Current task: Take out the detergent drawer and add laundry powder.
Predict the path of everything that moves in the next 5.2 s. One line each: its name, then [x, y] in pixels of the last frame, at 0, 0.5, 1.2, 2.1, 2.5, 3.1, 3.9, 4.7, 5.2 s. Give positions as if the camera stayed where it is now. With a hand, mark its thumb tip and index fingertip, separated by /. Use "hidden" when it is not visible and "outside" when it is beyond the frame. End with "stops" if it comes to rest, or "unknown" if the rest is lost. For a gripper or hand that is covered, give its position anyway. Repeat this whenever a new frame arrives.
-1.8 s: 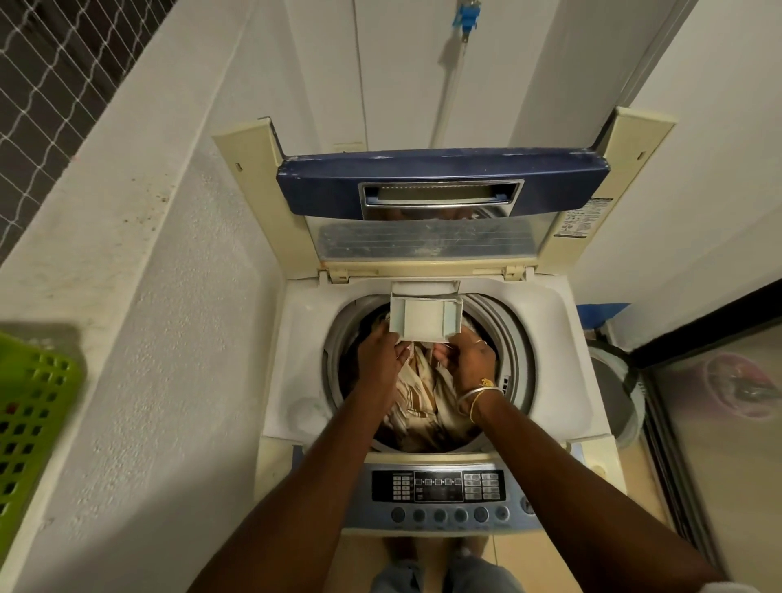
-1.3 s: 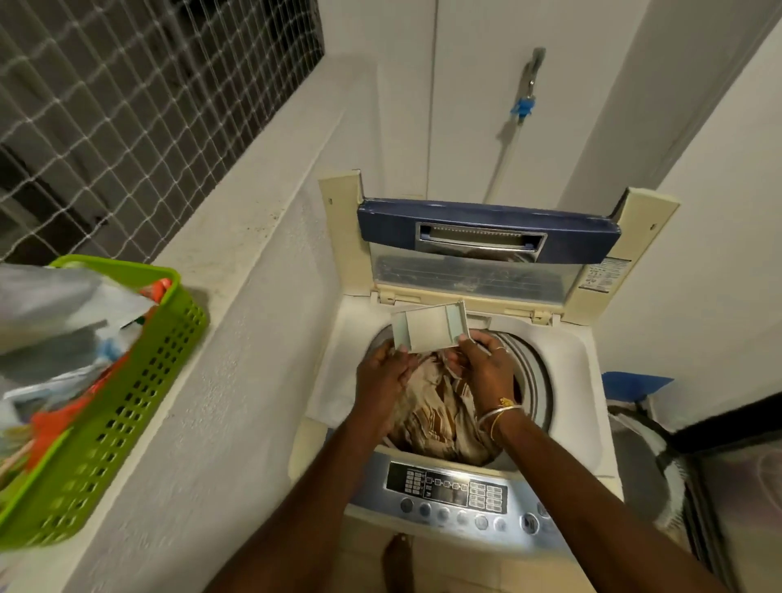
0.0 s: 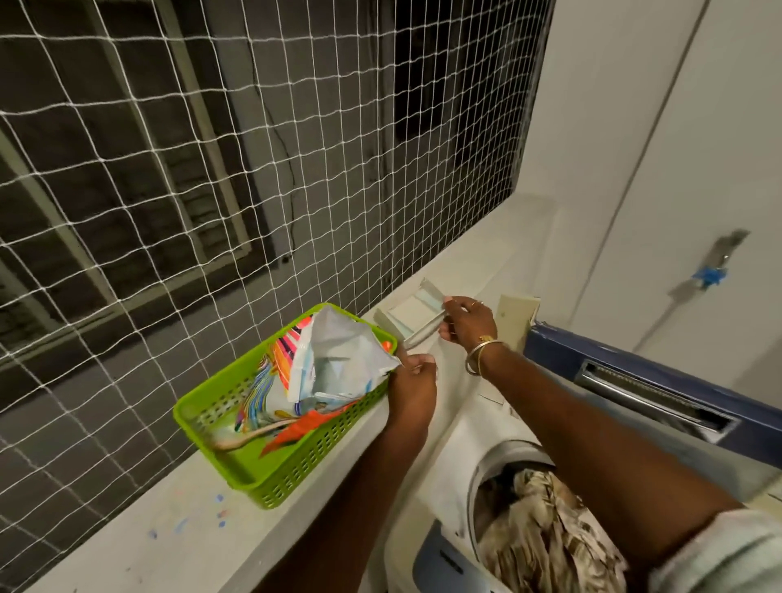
small metal spoon: hidden hidden hidden hidden hidden hidden hidden [362, 352] [386, 331]
left hand: [430, 367]/[404, 340] [436, 360]/[430, 355] [474, 323]/[467, 307] [297, 256]/[327, 261] [286, 258]/[314, 263] [299, 266]/[327, 277] [301, 265]/[330, 279] [307, 261]/[334, 273] [321, 252]/[348, 266]
right hand: [446, 304]/[443, 306] [431, 294]/[434, 309] [452, 285]/[454, 287] [327, 378]/[340, 367] [333, 380]/[328, 316] [333, 361]/[337, 361] [338, 363]/[337, 351] [377, 332]/[375, 340] [411, 314]/[411, 326]

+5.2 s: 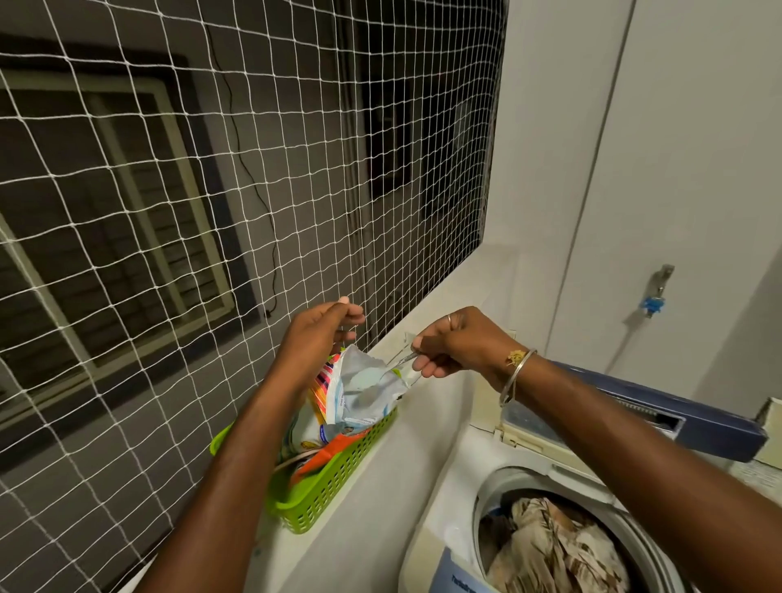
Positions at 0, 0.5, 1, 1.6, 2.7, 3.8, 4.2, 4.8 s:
small metal spoon: [398, 359] [401, 335] [405, 316] [419, 346] [427, 319] hidden hidden [382, 359]
left hand: [343, 300]/[363, 310] [359, 280]/[375, 299] [370, 274]/[379, 298] [365, 276]/[375, 297] [361, 285]/[375, 306] [350, 290]/[370, 307] [353, 284]/[373, 299] [362, 278]/[380, 295]
right hand: [418, 344]/[418, 354] [434, 305]/[429, 312] [433, 295]/[431, 304] [446, 330]/[440, 333] [447, 301]/[445, 302] [346, 402]/[351, 405] [360, 379]/[352, 384] [410, 338]/[406, 341]

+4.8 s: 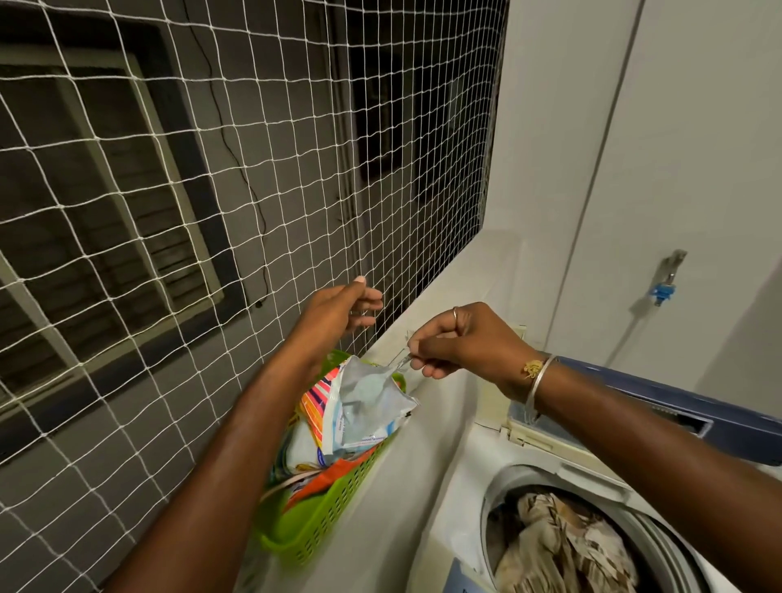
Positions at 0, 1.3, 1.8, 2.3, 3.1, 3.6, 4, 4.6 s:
small metal spoon: [387, 372] [423, 325] [423, 339] [423, 342] [424, 311] [367, 387] hidden hidden
left hand: [361, 277]/[382, 295] [362, 282]/[377, 298] [355, 278]/[372, 293] [348, 276]/[369, 291] [357, 286]/[376, 303] [352, 283]/[373, 301] [362, 292]/[383, 311] [396, 309]/[391, 318]
right hand: [419, 347]/[414, 350] [448, 296]/[443, 304] [438, 309]/[438, 319] [440, 312]/[436, 317] [456, 284]/[449, 293] [376, 368]/[382, 376] [398, 368]/[389, 373] [440, 339]/[447, 330]

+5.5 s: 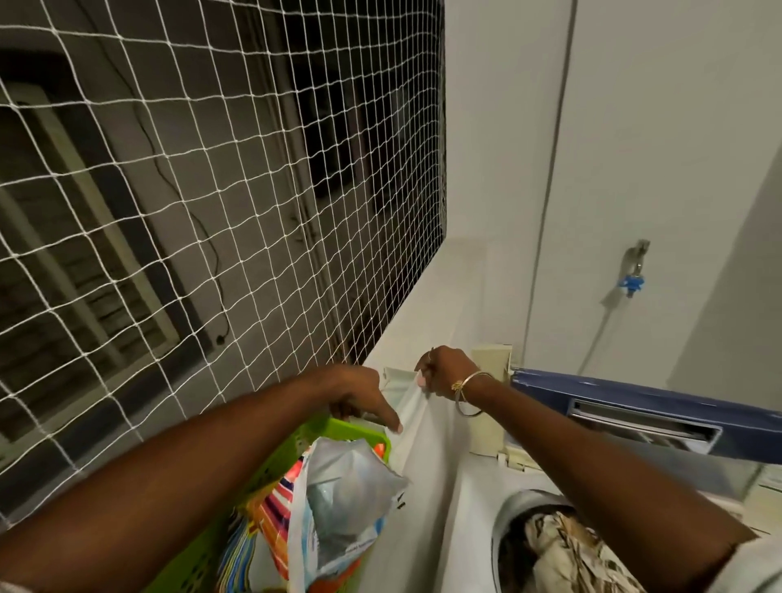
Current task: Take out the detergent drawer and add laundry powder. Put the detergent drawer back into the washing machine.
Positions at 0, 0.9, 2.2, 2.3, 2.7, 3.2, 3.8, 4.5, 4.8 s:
white plastic detergent drawer: [401, 394] [505, 358] [657, 513] [649, 533] [620, 532] [601, 523] stops
left hand: [402, 432]/[365, 414] [492, 395]/[458, 367] [633, 509]/[622, 497] [618, 523]/[616, 515] [591, 517]/[595, 513] [574, 506]/[573, 505] [573, 502]/[569, 500] [577, 496]/[576, 503] [574, 495]/[575, 503]
right hand: [432, 376]/[422, 372] [555, 333]/[548, 361] [741, 537]/[709, 524] [723, 552]/[698, 536] [675, 545]/[657, 541] [650, 524]/[637, 528] [643, 525]/[632, 525] [643, 516]/[628, 518] [645, 516]/[631, 516]

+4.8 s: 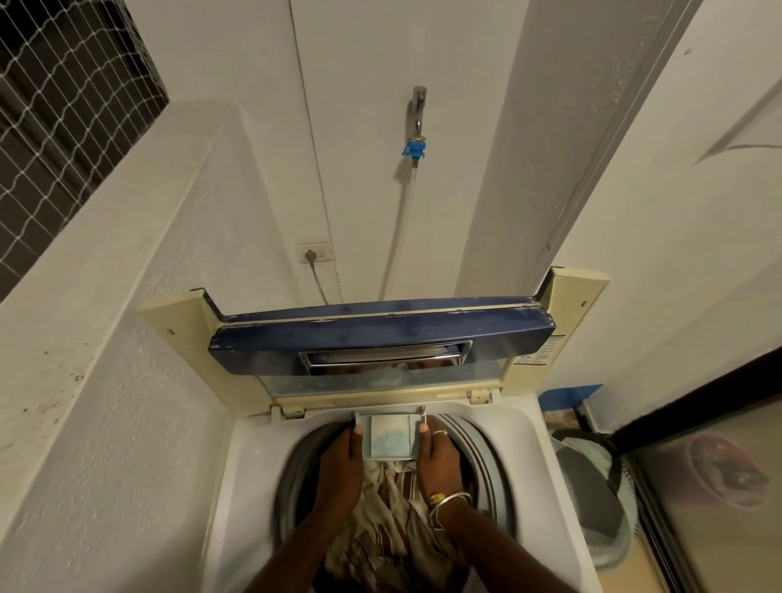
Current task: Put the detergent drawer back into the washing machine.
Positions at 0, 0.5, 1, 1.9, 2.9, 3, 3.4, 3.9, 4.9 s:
left hand: [356, 428]/[363, 428] [356, 429]/[361, 428] [356, 429]/[359, 429] [355, 422]/[363, 428] [357, 421]/[364, 432] [356, 420]/[365, 431] [354, 423]/[365, 443] [353, 417]/[363, 432] [356, 417]/[367, 445]
right hand: [424, 423]/[413, 425] [424, 422]/[412, 429] [423, 420]/[412, 422] [423, 416]/[414, 430] [423, 416]/[415, 436] [422, 415]/[415, 435] [422, 413]/[415, 439] [421, 411]/[414, 437] [423, 407]/[417, 430]

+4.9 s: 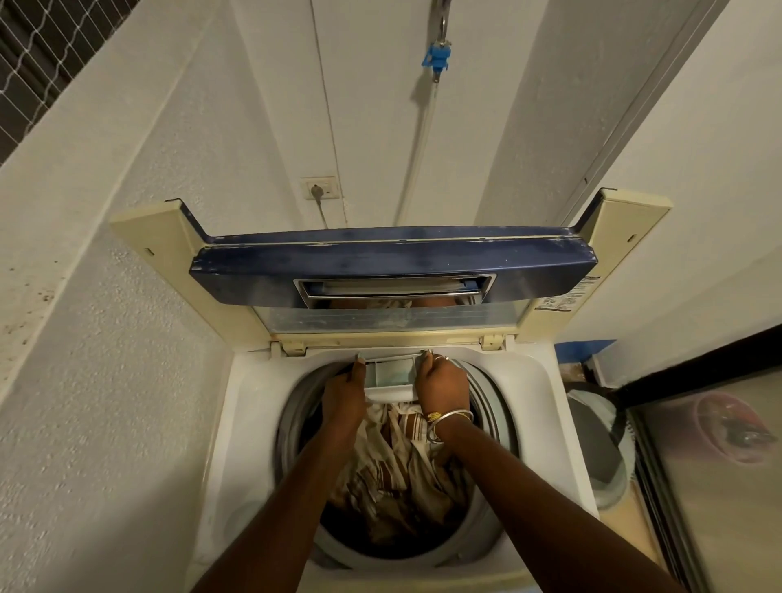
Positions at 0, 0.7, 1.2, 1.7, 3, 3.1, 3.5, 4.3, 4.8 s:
white plastic detergent drawer: [391, 374] [392, 373] [393, 371] [395, 371] [393, 369] [393, 369] [394, 364] [393, 356] [390, 359]
left hand: [360, 358]/[370, 386] [359, 360]/[372, 385] [358, 358]/[371, 375] [361, 360]/[374, 380] [394, 398]/[369, 366] [391, 394]/[367, 365] [386, 379]/[369, 366] [381, 355]/[365, 367] [385, 366]/[374, 386]
right hand: [431, 351]/[423, 374] [429, 350]/[421, 374] [429, 354]/[422, 383] [432, 357]/[422, 381] [398, 387]/[414, 367] [404, 395]/[420, 369] [413, 379]/[433, 369] [415, 360]/[434, 367] [414, 372]/[425, 385]

